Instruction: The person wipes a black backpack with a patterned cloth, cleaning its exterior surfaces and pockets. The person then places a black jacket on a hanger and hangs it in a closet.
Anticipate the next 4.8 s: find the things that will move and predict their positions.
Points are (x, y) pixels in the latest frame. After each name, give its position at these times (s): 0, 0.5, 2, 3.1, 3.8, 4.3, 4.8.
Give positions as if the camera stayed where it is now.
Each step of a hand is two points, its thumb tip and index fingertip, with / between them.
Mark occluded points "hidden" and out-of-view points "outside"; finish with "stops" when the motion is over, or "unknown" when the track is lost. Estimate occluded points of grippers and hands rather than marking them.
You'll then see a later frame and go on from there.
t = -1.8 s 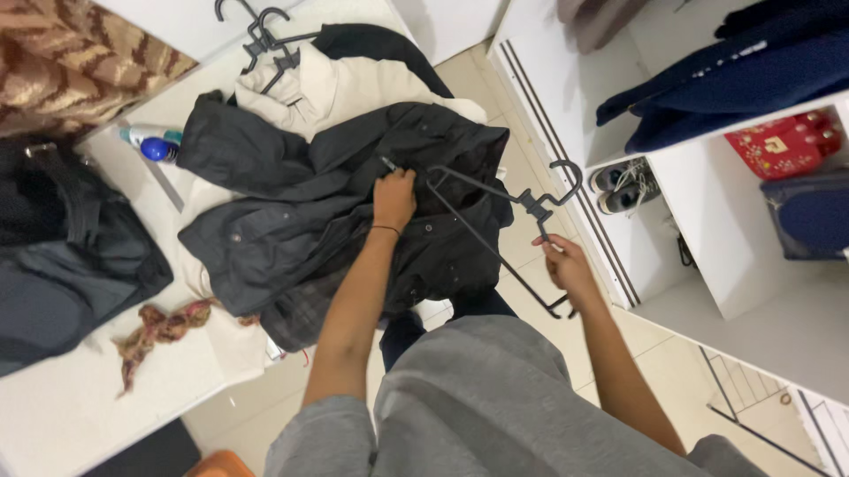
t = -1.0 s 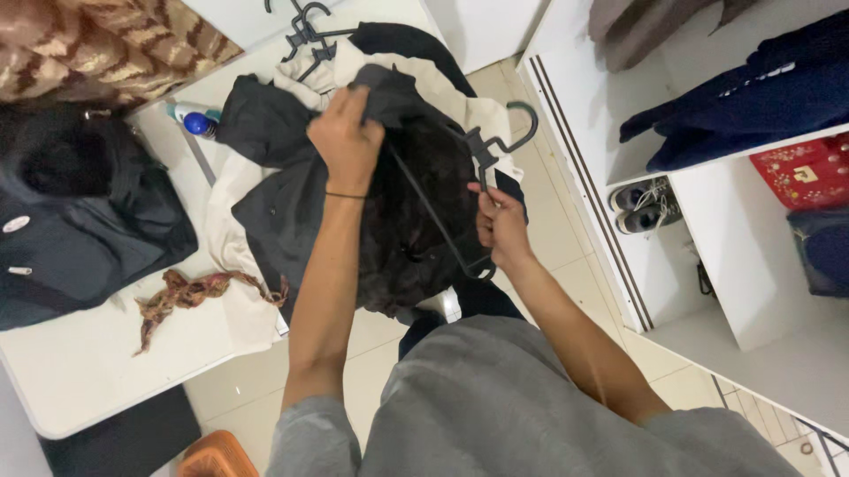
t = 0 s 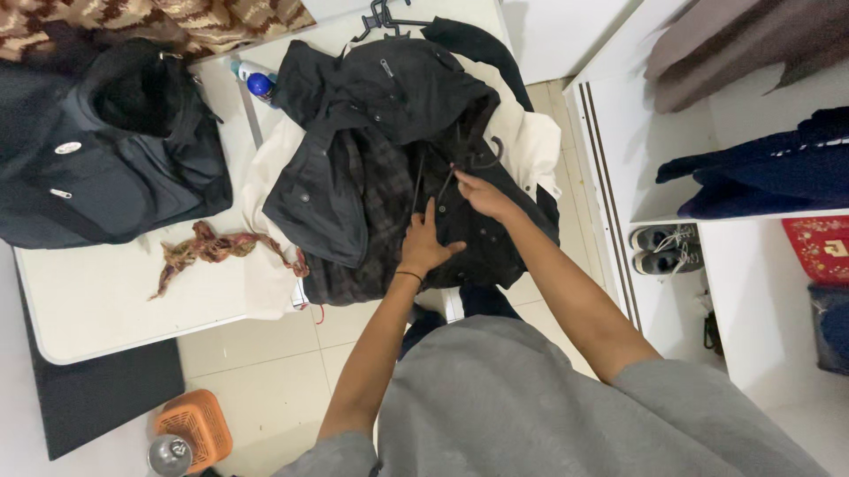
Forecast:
black jacket: (391, 172) (413, 179) (439, 180) (453, 165) (448, 152) (459, 149) (470, 146)
black plastic hanger: (454, 166) (470, 162) (562, 70) (566, 104) (583, 74) (592, 84) (592, 84)
left hand: (457, 248)/(432, 205) (463, 196)/(460, 199) (492, 230)/(486, 208) (460, 146)/(452, 139) (483, 144)/(471, 143) (529, 130)/(527, 122) (514, 135)/(527, 121)
right hand: (457, 182)/(453, 168) (492, 232)/(494, 229) (555, 167)/(558, 170) (567, 137)/(570, 130) (531, 96)/(534, 80) (562, 148)/(557, 133) (567, 168)/(557, 143)

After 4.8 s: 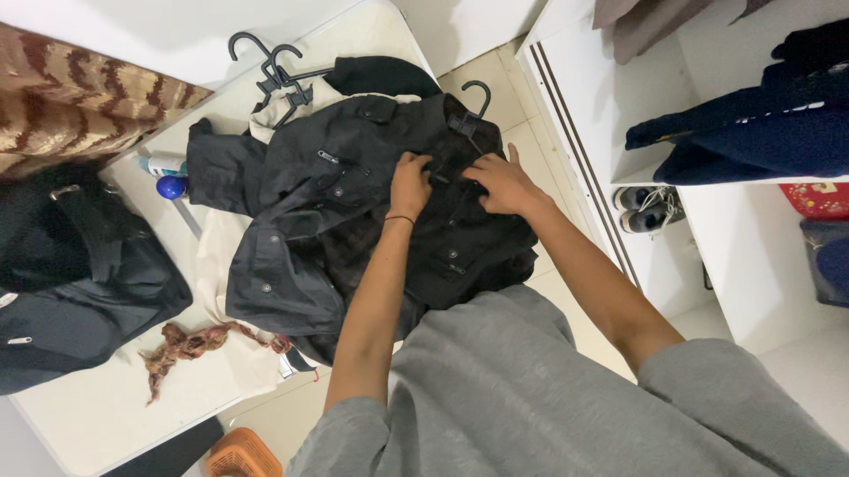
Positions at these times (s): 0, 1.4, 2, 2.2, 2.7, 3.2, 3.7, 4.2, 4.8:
left hand: (423, 175)/(431, 157) (439, 152)/(444, 150) (438, 154)/(443, 151) (440, 160)/(447, 151) (448, 164)/(445, 152) (436, 126)/(428, 125) (465, 155)/(456, 150) (474, 167)/(476, 155) (468, 168)/(462, 161)
right hand: (484, 201)/(466, 179) (470, 168)/(469, 160) (462, 167)/(459, 160) (461, 167)/(458, 161) (454, 168)/(457, 163) (468, 163)/(459, 140) (480, 167)/(476, 148) (481, 165)/(474, 159) (478, 161)/(480, 150)

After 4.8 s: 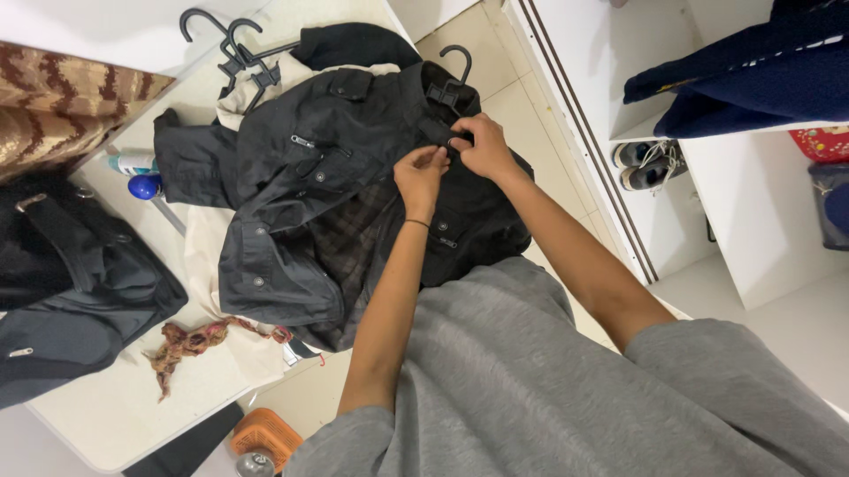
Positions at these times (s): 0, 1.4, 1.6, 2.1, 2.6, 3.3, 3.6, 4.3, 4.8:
black jacket: (369, 188) (359, 197) (347, 211) (323, 203) (318, 233) (323, 232) (296, 256) (273, 299) (275, 307)
left hand: (444, 149)/(437, 141) (370, 192)/(371, 189) (301, 283)/(290, 281) (301, 313)/(273, 328) (263, 345)/(255, 344) (269, 359)/(267, 344) (258, 352)/(258, 340) (277, 367)/(277, 361) (261, 375)/(259, 364)
right hand: (454, 141)/(456, 129) (474, 103)/(464, 98) (418, 185)/(404, 181) (339, 319)/(322, 309) (328, 328)/(319, 325) (343, 324)/(367, 305) (326, 361)/(332, 349) (282, 392)/(277, 403) (295, 379)/(291, 384)

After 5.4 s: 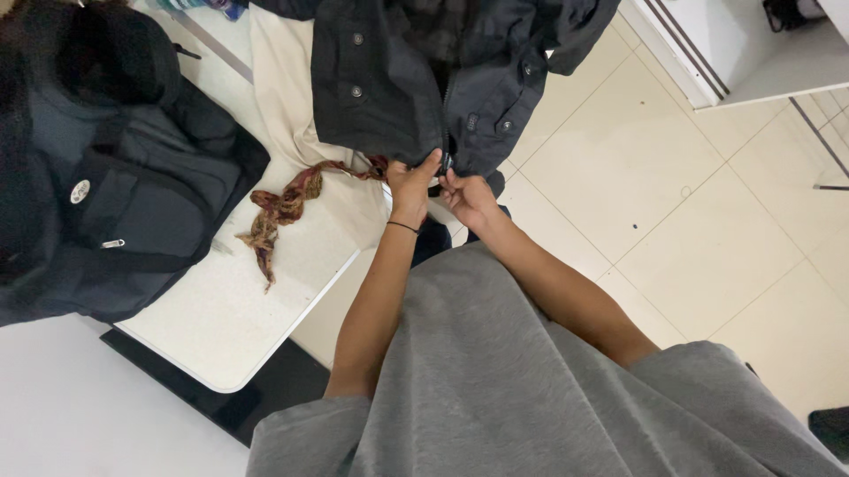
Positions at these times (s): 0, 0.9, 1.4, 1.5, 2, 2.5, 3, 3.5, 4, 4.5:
black jacket: (444, 73) (440, 75) (450, 72) (454, 74) (456, 64) (460, 47) (449, 42) (474, 23) outside outside
left hand: (437, 153)/(428, 144) (425, 169)/(428, 176) (430, 169)/(431, 174) (424, 167)/(428, 172) (429, 164)/(433, 170) (424, 162)/(425, 154) (415, 177)/(416, 177) (441, 175)/(414, 177) (483, 46)/(473, 48) (484, 44)/(476, 46)
right hand: (449, 172)/(444, 171) (438, 175)/(438, 184) (441, 177)/(442, 153) (437, 166)/(449, 138) (437, 163)/(447, 151) (440, 137)/(451, 123) (451, 65)/(463, 54) (481, 33)/(495, 18) (493, 8)/outside outside

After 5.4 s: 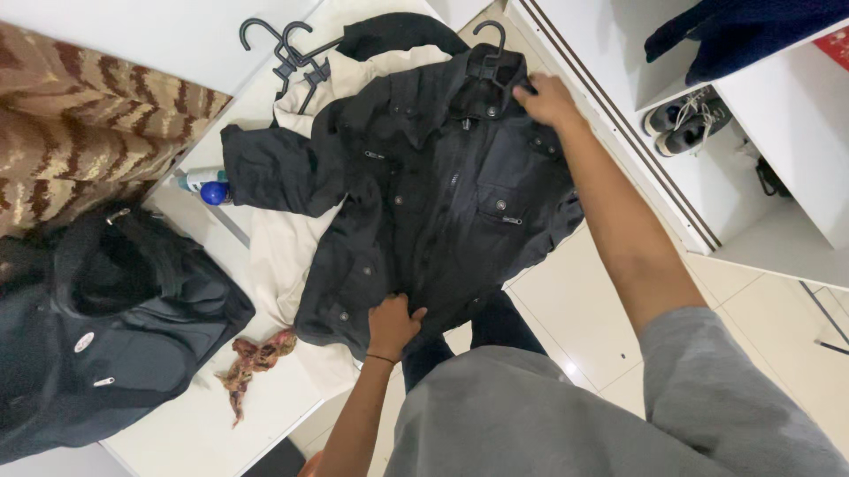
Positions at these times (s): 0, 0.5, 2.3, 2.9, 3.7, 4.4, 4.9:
black jacket: (431, 199) (451, 229) outside (580, 416) (767, 272) outside (812, 119)
black plastic hanger: (491, 69) (481, 49) hidden (594, 278) outside hidden hidden
left hand: (423, 309)/(405, 306) (398, 169)/(384, 137) outside outside/(316, 474) (534, 306)/(435, 206) unknown
right hand: (513, 89)/(530, 71) (534, 143)/(534, 128) unknown

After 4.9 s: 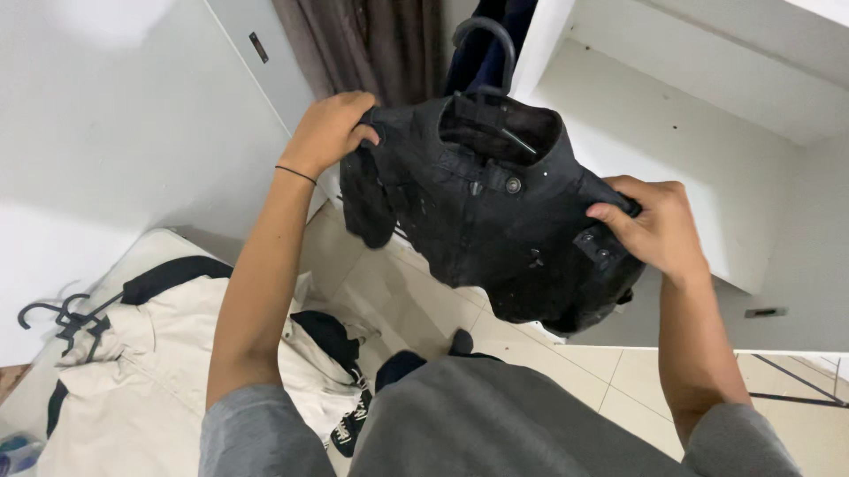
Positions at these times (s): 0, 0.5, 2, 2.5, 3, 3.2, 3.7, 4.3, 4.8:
black jacket: (491, 212) (447, 192) (443, 183) (435, 197) (452, 163) (452, 170) (442, 165) stops
black plastic hanger: (488, 109) (456, 134) hidden hidden hidden hidden hidden hidden hidden
left hand: (380, 137)/(370, 110) (369, 78)/(384, 56) (413, 54)/(413, 56) (379, 135)/(368, 121) (411, 200)/(404, 182) (412, 244)/(408, 229) (361, 319)/(360, 316) outside outside
right hand: (582, 222)/(596, 196) (511, 257)/(506, 223) (419, 149)/(433, 127) (423, 154)/(452, 117) (410, 199)/(441, 165) (411, 252)/(434, 229) (396, 321)/(394, 315) outside outside

